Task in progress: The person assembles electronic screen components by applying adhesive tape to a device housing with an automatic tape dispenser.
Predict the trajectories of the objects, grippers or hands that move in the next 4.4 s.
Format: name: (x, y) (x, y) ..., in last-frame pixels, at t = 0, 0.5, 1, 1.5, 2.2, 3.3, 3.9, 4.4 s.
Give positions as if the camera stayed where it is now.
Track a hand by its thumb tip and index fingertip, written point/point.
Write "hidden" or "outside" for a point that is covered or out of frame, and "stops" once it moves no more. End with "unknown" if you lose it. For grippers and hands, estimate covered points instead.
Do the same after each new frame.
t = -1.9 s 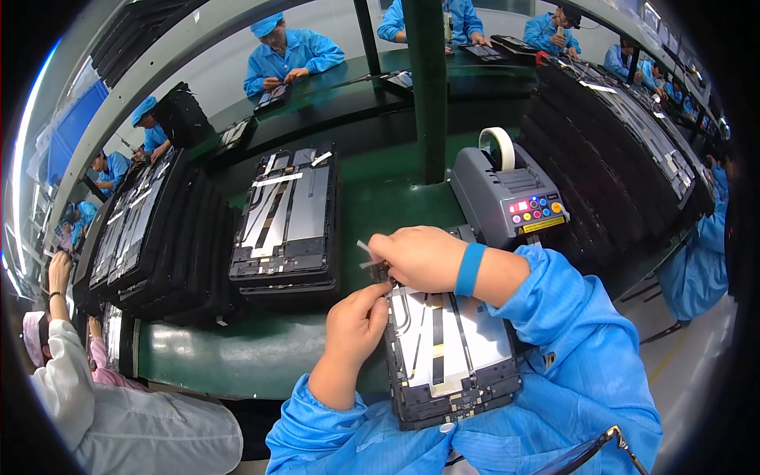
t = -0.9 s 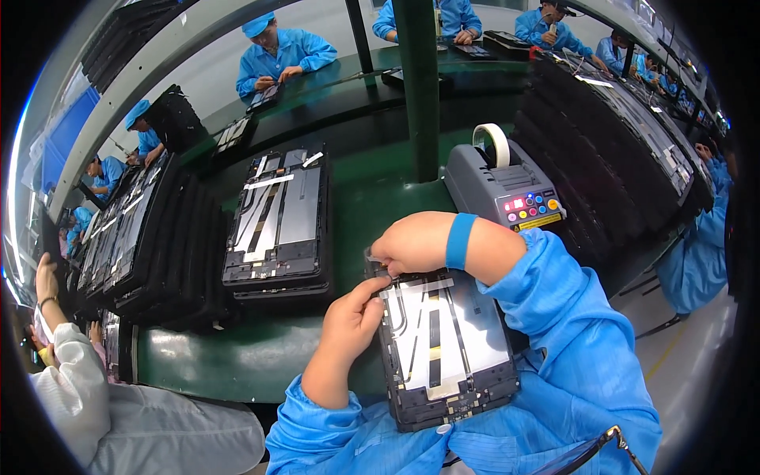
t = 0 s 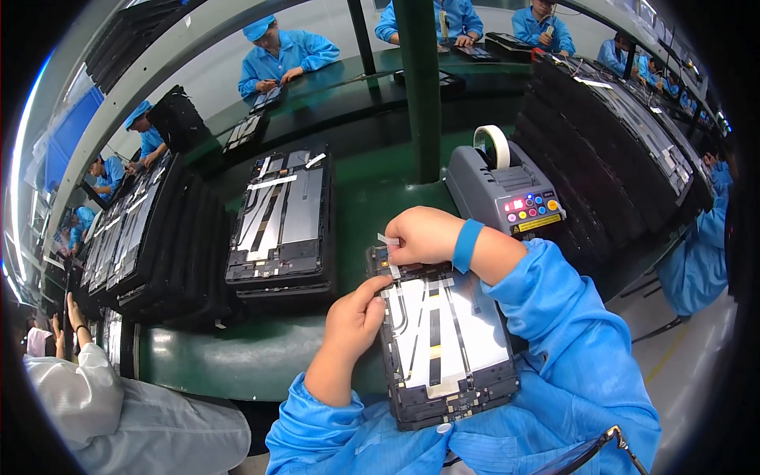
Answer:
black and silver screen housing: (443, 334) (443, 334) (443, 334) (443, 334) (443, 334) (424, 342) stops
short white tape strip: (387, 240) (389, 242) (392, 224) (463, 321) (526, 363) (556, 261) (490, 267) (522, 295)
left hand: (380, 302)/(387, 281) (380, 300)/(388, 279) (379, 299)/(387, 278) (394, 306)/(381, 272) (448, 374)/(442, 371) (448, 295)/(449, 276) (434, 287)/(434, 273) (431, 305)/(435, 278)
right hand: (394, 265)/(401, 256) (399, 258)/(406, 259) (392, 265)/(399, 237) (420, 307)/(431, 306) (462, 373)/(460, 360) (485, 309)/(495, 252) (465, 285)/(447, 260) (462, 276)/(460, 266)

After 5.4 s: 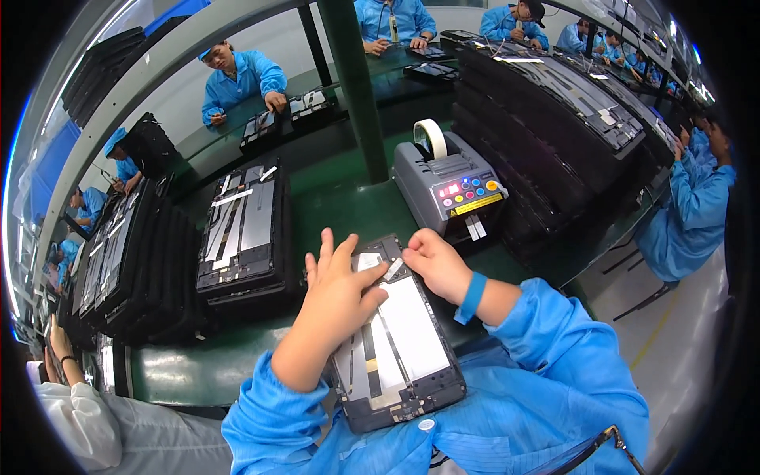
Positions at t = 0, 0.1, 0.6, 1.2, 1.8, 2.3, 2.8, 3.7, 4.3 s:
black and silver screen housing: (386, 332) (386, 332) (386, 332) (383, 329) (383, 328) (385, 327) (372, 318) (233, 221) (233, 221)
short white tape strip: (394, 268) (250, 176) stops
left hand: (380, 297)/(379, 267) (374, 335)/(354, 280) (375, 392)/(321, 336) (374, 392)/(327, 339) (373, 391)/(326, 339) (375, 391)/(327, 337) (390, 439)/(307, 356) (213, 281)/(195, 261) (196, 291)/(195, 268)
right hand: (398, 256)/(407, 251) (414, 278)/(418, 265) (431, 361)/(436, 287) (403, 286)/(397, 262) (404, 296)/(397, 264) (409, 305)/(400, 259) (444, 377)/(444, 296) (256, 246)/(284, 200) (259, 223)/(266, 209)

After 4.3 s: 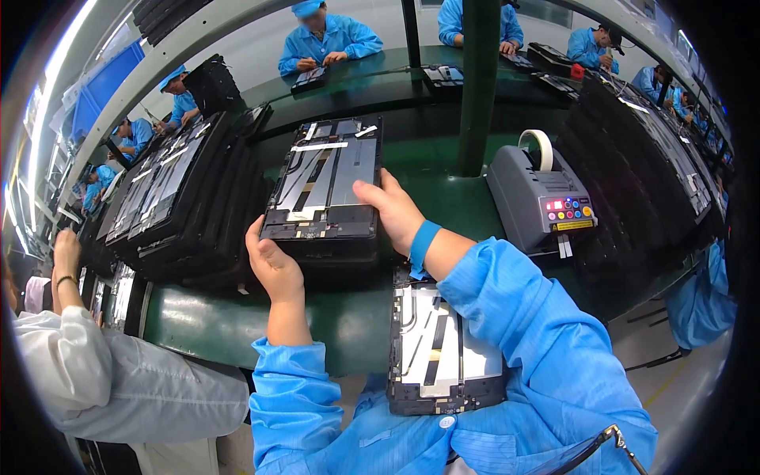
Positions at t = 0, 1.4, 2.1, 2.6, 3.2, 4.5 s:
black and silver screen housing: (445, 334) (445, 334) (462, 327) (466, 333) stops
short white tape strip: (568, 246) (568, 246) (565, 250) (478, 324) (394, 275) (404, 279)
left hand: (264, 242)/(262, 216) (318, 307)/(299, 291) (408, 363)/(387, 325) (449, 367)/(441, 362) (406, 317)/(397, 298) (409, 321)/(407, 296)
right hand: (355, 185)/(358, 173) (486, 314)/(475, 279) (556, 259)/(550, 268) (475, 354)/(475, 343) (424, 303)/(411, 279) (415, 285)/(411, 277)

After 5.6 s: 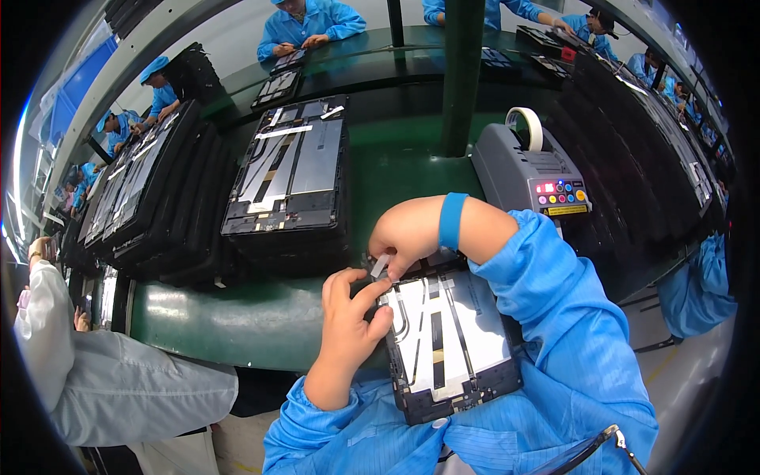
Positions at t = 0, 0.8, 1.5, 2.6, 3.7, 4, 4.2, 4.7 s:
short white tape strip: (380, 265) (379, 266) (379, 246) (478, 324) (452, 244) (453, 247) (468, 253) (453, 267)
left hand: (389, 311)/(386, 285) (390, 312)/(386, 286) (389, 311)/(391, 281) (450, 346)/(439, 342) (443, 287)/(447, 266) (441, 287)/(444, 265) (440, 284)/(443, 260) (435, 273)/(437, 260)
right hand: (395, 277)/(395, 262) (395, 282)/(393, 265) (393, 260)/(396, 251) (468, 334)/(463, 307) (468, 289)/(462, 252) (472, 288)/(459, 252) (475, 254)/(474, 241) (450, 260)/(458, 258)

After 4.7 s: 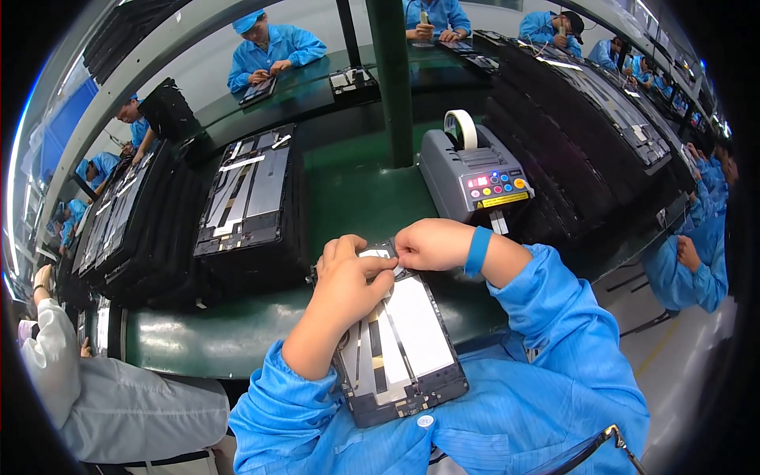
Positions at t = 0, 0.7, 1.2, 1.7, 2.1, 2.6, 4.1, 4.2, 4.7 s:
black and silver screen housing: (389, 330) (382, 325) (268, 207) (235, 183) stops
short white tape strip: (399, 268) (268, 129) stops
short white tape strip: hidden hidden (503, 224) (503, 224) (503, 224) hidden (343, 275) (343, 277) (315, 265)
left hand: (386, 277)/(388, 264) (368, 395)/(315, 335) (142, 285)/(197, 192) (163, 188)/(205, 185) (172, 229)/(196, 212) (285, 325)/(267, 298) (343, 322)/(342, 314) (347, 325)/(346, 315) (344, 313)/(337, 292)
right hand: (401, 264)/(410, 261) (440, 367)/(443, 305) (333, 263)/(360, 168) (251, 203)/(297, 158) (251, 203)/(292, 164) (440, 250)/(449, 210) (364, 304)/(365, 288) (357, 310)/(355, 291) (349, 288)/(328, 269)

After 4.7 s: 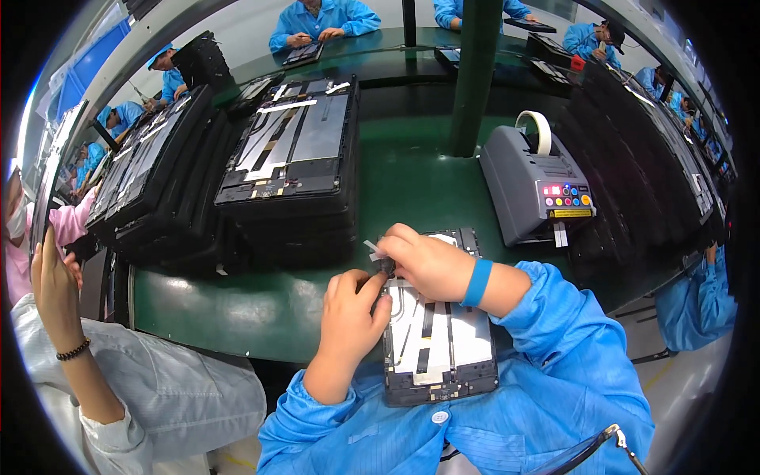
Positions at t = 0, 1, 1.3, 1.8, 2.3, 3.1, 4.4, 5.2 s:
black and silver screen housing: (437, 318) (437, 318) (437, 318) (437, 318) (437, 318) (437, 318) (435, 314) (418, 325)
short white tape strip: (372, 246) (381, 215) (370, 221) (385, 226) (367, 240) (387, 215) (493, 281) (490, 241)
left hand: (386, 300)/(383, 276) (385, 301)/(382, 278) (384, 301)/(382, 278) (386, 299)/(392, 270) (387, 299)/(391, 270) (385, 299)/(395, 271) (405, 291)/(395, 260) (434, 304)/(437, 271)
right hand: (398, 275)/(380, 252) (401, 256)/(391, 224) (391, 259)/(377, 234) (402, 253)/(393, 229) (398, 268)/(380, 246) (396, 254)/(393, 228) (480, 319)/(490, 289) (479, 292)/(482, 252)

